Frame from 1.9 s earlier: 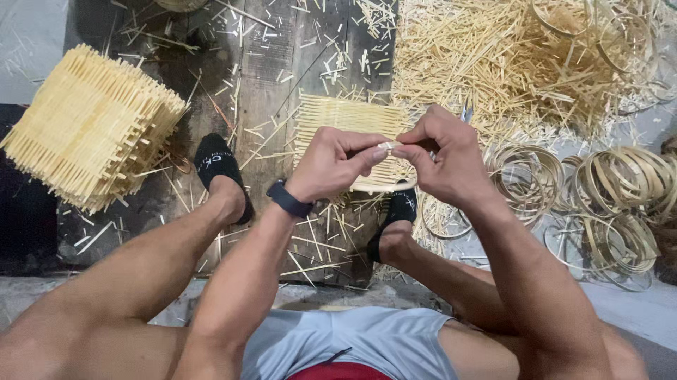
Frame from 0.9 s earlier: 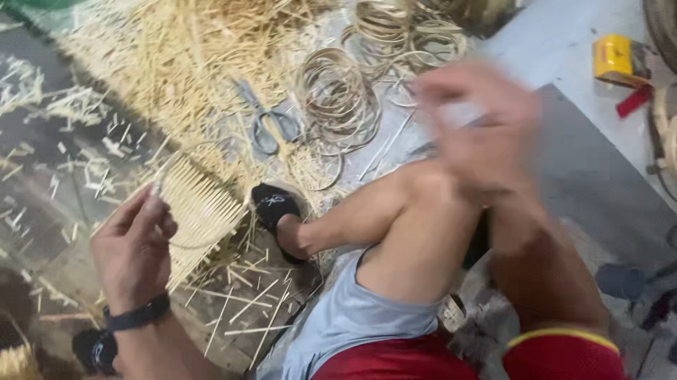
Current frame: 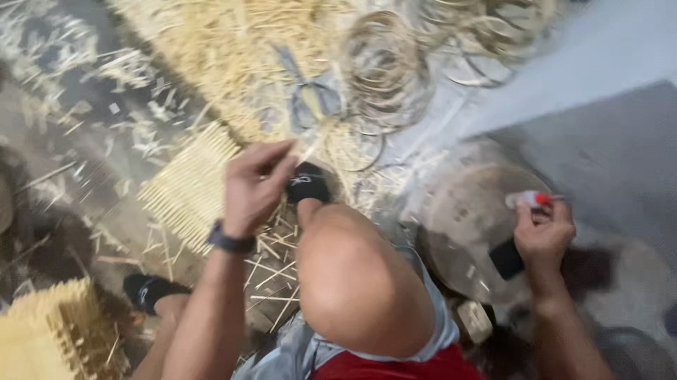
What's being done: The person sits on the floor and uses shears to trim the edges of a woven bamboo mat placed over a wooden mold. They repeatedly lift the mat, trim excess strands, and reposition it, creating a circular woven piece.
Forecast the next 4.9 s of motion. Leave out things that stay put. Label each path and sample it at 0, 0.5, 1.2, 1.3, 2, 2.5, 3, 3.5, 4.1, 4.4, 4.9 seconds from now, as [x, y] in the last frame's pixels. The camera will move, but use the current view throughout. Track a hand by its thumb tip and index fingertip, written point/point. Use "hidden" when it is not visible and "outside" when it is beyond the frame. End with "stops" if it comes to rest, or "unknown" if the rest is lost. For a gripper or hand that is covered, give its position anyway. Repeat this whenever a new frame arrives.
thin bamboo hoop: [305, 160] [320, 150] [309, 141] [308, 142] outside hidden hidden hidden hidden hidden hidden
glue bottle with red tip: [530, 199] [354, 151] [332, 136] [334, 137] [439, 166] [522, 186] [520, 205] [520, 205] [520, 205] [520, 205] hidden
thin bamboo hoop: hidden hidden hidden hidden hidden hidden hidden hidden [294, 199] [266, 221] [186, 195]
left hand: [290, 160]/[287, 143] [307, 149]/[303, 135] [303, 141]/[299, 129] [303, 141]/[299, 129] [328, 45]/[292, 1] [216, 174]/[199, 161] [213, 196]/[198, 184] [206, 206]/[194, 193] [207, 126]/[259, 149] [167, 163]/[215, 197] [99, 194]/[138, 192]
right hand: [514, 201]/[535, 192] [355, 161]/[355, 131] [337, 148]/[334, 120] [339, 149]/[337, 123] [439, 182]/[441, 162] [512, 193]/[527, 188] [530, 208]/[557, 193] [337, 126]/[337, 122] [260, 170]/[251, 167] [212, 212]/[207, 199] [170, 137]/[174, 134]

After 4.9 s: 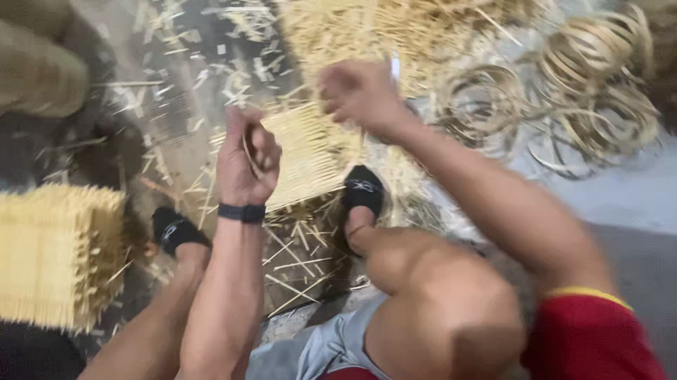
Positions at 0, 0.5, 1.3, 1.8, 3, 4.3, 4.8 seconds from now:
thin bamboo hoop: [296, 142] [269, 154] [264, 154] [276, 163] [282, 163] [288, 170] [272, 153]
woven bamboo mat: [296, 156] [296, 156] [296, 156] [296, 156] [296, 156] [285, 167] [269, 151]
left hand: [231, 108]/[259, 121] [209, 114]/[209, 140] [223, 156]/[221, 151] [244, 172]/[237, 167] [248, 169]/[244, 167] [270, 130]/[271, 138] [274, 166]/[274, 160]
right hand: [319, 86]/[316, 85] [278, 93]/[293, 119] [295, 138]/[298, 130] [304, 146]/[307, 138] [310, 146]/[314, 142] [282, 126]/[298, 145] [408, 110]/[422, 106]

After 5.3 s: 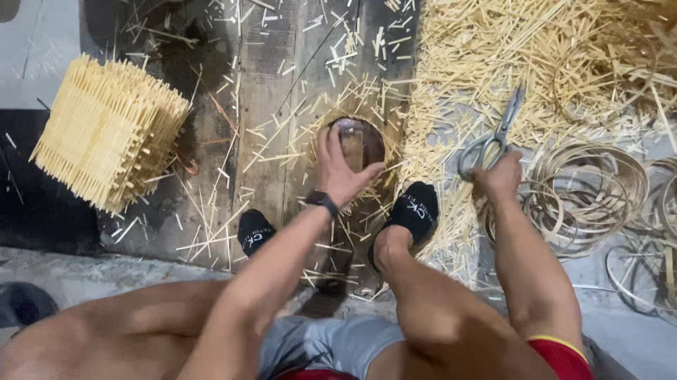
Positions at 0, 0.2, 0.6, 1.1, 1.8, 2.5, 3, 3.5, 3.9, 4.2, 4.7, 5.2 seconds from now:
round wooden mold: [354, 146] [359, 140] [366, 145] [366, 147] stops
metal shears: [497, 137] [495, 146] [441, 171] [428, 150] [426, 149] [424, 143] [416, 141] [414, 142] [414, 142] [423, 146] [416, 142] [415, 143]
left hand: [374, 165]/[331, 128] [370, 149]/[343, 112] [374, 164]/[356, 116] [370, 169]/[360, 121] [366, 178]/[375, 124] [370, 177]/[383, 145] [372, 171]/[356, 126] [356, 175]/[372, 133] [359, 185]/[382, 146] [372, 172]/[349, 126] [366, 180]/[374, 133] [370, 179]/[386, 143]
right hand: [473, 171]/[510, 158] [476, 167]/[494, 164] [434, 185]/[459, 177] [440, 163]/[455, 152] [435, 158]/[449, 150] [431, 159]/[452, 146] [419, 159]/[447, 144] [429, 157]/[445, 150] [420, 162]/[443, 148] [423, 162]/[451, 147] [426, 158]/[449, 143] [429, 157]/[449, 144]

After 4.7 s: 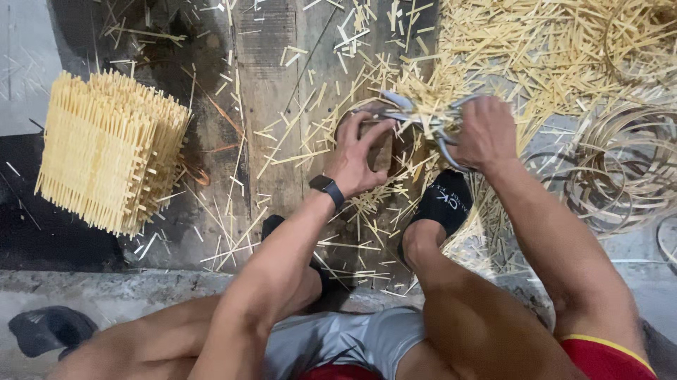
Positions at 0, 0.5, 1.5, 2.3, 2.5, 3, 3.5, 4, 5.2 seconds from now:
thin bamboo hoop: hidden hidden [385, 145] [383, 150] [377, 148] [377, 128] [385, 121] [354, 99] hidden
woven bamboo mat: [376, 135] [377, 136] [385, 145] [383, 150] [377, 148] [377, 128] [385, 121] [354, 99] hidden
round wooden mold: [374, 139] [378, 139] [385, 148] [382, 148] [377, 147] [386, 135] [401, 143] [447, 155] [370, 117]
metal shears: [436, 120] [435, 122] [524, 90] stops
left hand: [382, 170]/[387, 118] [386, 169]/[402, 129] [391, 107]/[385, 102] [344, 145]/[342, 143] [352, 165]/[348, 161] [357, 158]/[356, 143] [364, 121]/[368, 111] [315, 102]/[309, 94] [129, 149]/[109, 137]
right hand: [448, 137]/[474, 117] [451, 135]/[475, 119] [415, 135]/[420, 138] [421, 154]/[421, 153] [411, 162]/[408, 164] [411, 157]/[412, 151] [400, 154]/[415, 141] [461, 162]/[451, 146] [415, 150]/[411, 153]

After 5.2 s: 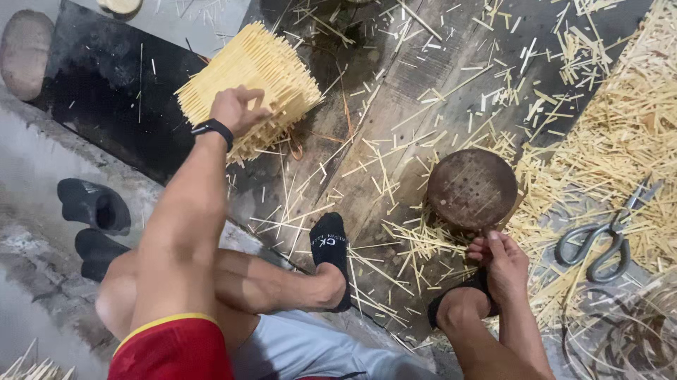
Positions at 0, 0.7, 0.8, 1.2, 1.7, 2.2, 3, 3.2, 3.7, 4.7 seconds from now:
woven bamboo mat: hidden [236, 91] [236, 91] [236, 90] [326, 97] [482, 198] [482, 195] [488, 193] [489, 192] [509, 195]
pale woven bamboo mat: [250, 90] [300, 89] [326, 95] stops
left hand: [267, 109]/[256, 92] [300, 115]/[268, 81] [282, 107]/[249, 76] [273, 110]/[252, 91] [299, 107]/[292, 100] [436, 238]/[456, 224] [454, 201]/[457, 182] [446, 225]/[476, 205] [444, 228]/[475, 208] [562, 162]/[556, 217]
right hand: [493, 233]/[485, 234] [496, 233]/[487, 232] [496, 233]/[487, 233] [494, 233]/[486, 233] [501, 231]/[492, 229] [510, 216]/[515, 206] [503, 217]/[507, 211] [509, 216]/[515, 209] [504, 222]/[511, 218] [555, 225]/[554, 214]

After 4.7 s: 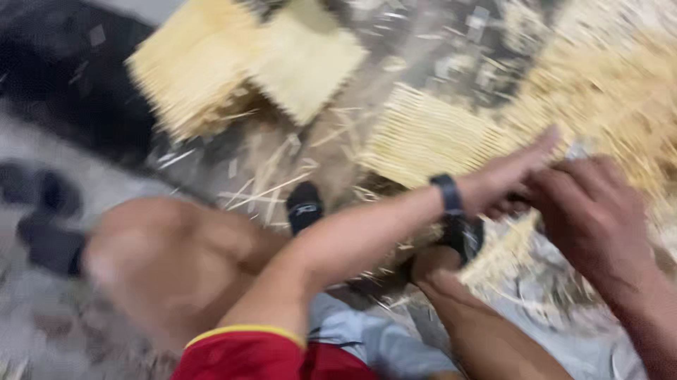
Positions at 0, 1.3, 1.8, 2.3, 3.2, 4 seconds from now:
woven bamboo mat: [436, 142] [436, 142] [436, 142] [436, 142] [436, 142] [522, 160]
thin bamboo hoop: hidden [498, 175] [480, 169] [479, 168] [478, 178] [493, 172]
left hand: [550, 132]/[539, 188] [477, 115]/[468, 130] [444, 149]/[442, 141] [445, 148]/[439, 141] [443, 150]/[440, 144] [509, 131]/[509, 134]
right hand: [538, 195]/[538, 183] [557, 186]/[555, 191] [522, 188]/[529, 187] [525, 186]/[529, 184] [522, 187]/[530, 185] [481, 172]/[506, 154]

